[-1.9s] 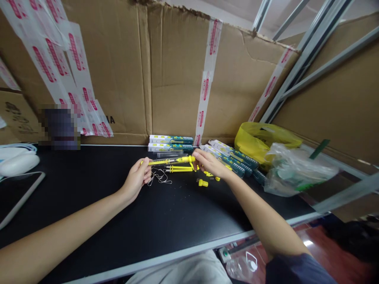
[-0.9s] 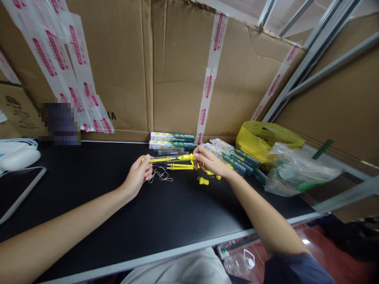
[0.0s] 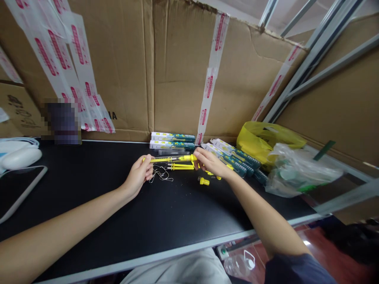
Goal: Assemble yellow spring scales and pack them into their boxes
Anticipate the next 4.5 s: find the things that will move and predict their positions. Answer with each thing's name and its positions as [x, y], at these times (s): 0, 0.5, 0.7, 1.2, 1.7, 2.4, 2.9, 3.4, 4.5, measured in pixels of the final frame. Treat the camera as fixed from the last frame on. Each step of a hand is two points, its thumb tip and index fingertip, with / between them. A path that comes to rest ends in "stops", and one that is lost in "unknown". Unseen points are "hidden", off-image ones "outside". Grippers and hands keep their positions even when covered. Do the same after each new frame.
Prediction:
right hand: [194, 153]/[197, 161] [194, 155]/[197, 160] [193, 157]/[197, 161] [190, 161]/[193, 156] [190, 162]/[193, 156] [191, 159]/[194, 154] stops

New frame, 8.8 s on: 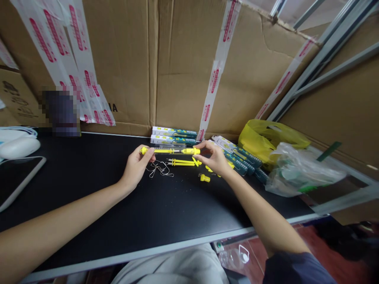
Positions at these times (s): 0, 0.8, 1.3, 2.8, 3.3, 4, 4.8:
right hand: [192, 157]/[195, 151] [193, 157]/[194, 151] [196, 150]/[199, 150] [194, 159]/[197, 150] stops

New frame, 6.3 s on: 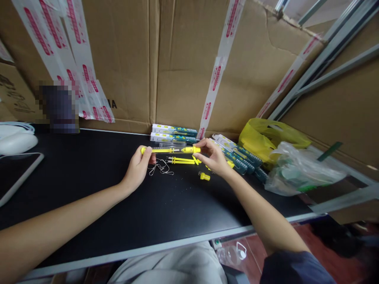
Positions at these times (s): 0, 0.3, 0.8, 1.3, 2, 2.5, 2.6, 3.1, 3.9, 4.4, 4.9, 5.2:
yellow spring scale: [171, 150] [171, 150] [172, 149] [171, 150] [171, 150] [172, 150] [172, 149] [176, 152] [156, 166] [148, 162] stops
left hand: [151, 147]/[152, 155] [152, 147]/[152, 156] [153, 146]/[152, 155] [152, 147]/[152, 155] [153, 147]/[152, 155] [154, 147]/[153, 155] [154, 147]/[153, 155] [164, 156]/[162, 160] [164, 156]/[164, 155] [153, 149]/[152, 150] stops
right hand: [193, 156]/[195, 149] [193, 156]/[196, 150] [194, 157]/[197, 148] [193, 156]/[196, 149] [193, 155]/[196, 149] [194, 156]/[197, 148] [194, 157]/[197, 148] [197, 150]/[198, 145] [181, 163]/[178, 152] [170, 174]/[170, 171] [165, 169]/[165, 168] [165, 169]/[165, 165]

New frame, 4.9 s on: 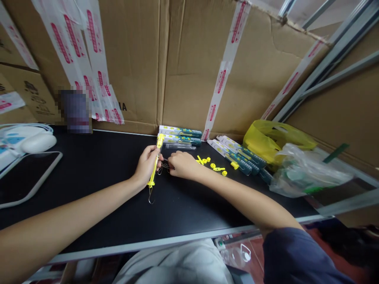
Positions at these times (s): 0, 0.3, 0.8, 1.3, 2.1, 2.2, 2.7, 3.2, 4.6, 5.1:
yellow spring scale: [156, 161] [156, 162] [156, 161] [152, 158] [153, 159] [154, 159] [154, 161] [154, 162] [161, 184] [159, 187]
metal wire hanging loop: hidden hidden hidden hidden [164, 150] [164, 150] [164, 150] [166, 150] [177, 160] [180, 158]
left hand: [161, 149]/[160, 150] [161, 150]/[160, 151] [161, 149]/[160, 150] [155, 148]/[156, 148] [155, 148]/[156, 148] [157, 148]/[157, 149] [168, 157]/[158, 150] [167, 157]/[157, 150] [180, 172]/[176, 171] [182, 167]/[176, 173]
right hand: [171, 168]/[172, 168] [172, 168]/[172, 165] [172, 166]/[171, 164] [168, 156]/[166, 155] [168, 150]/[168, 148] [167, 149]/[168, 147] [166, 145]/[170, 144] [171, 148]/[170, 147] [183, 162]/[179, 161] [182, 167]/[177, 167]

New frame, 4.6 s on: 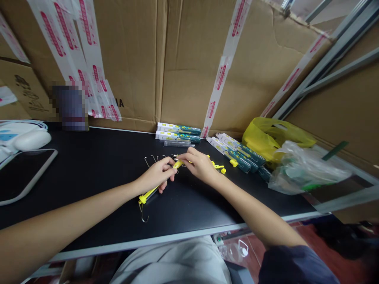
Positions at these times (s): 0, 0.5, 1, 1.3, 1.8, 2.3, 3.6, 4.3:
metal wire hanging loop: [176, 158] [179, 156] [181, 154] [182, 153] [181, 152] [181, 152] [181, 152] [185, 152]
left hand: [180, 169]/[175, 169] [181, 165]/[175, 171] [180, 163]/[174, 171] [176, 159]/[172, 168] [175, 158]/[174, 168] [175, 157]/[174, 165] [169, 157]/[172, 166] [175, 159]/[172, 167]

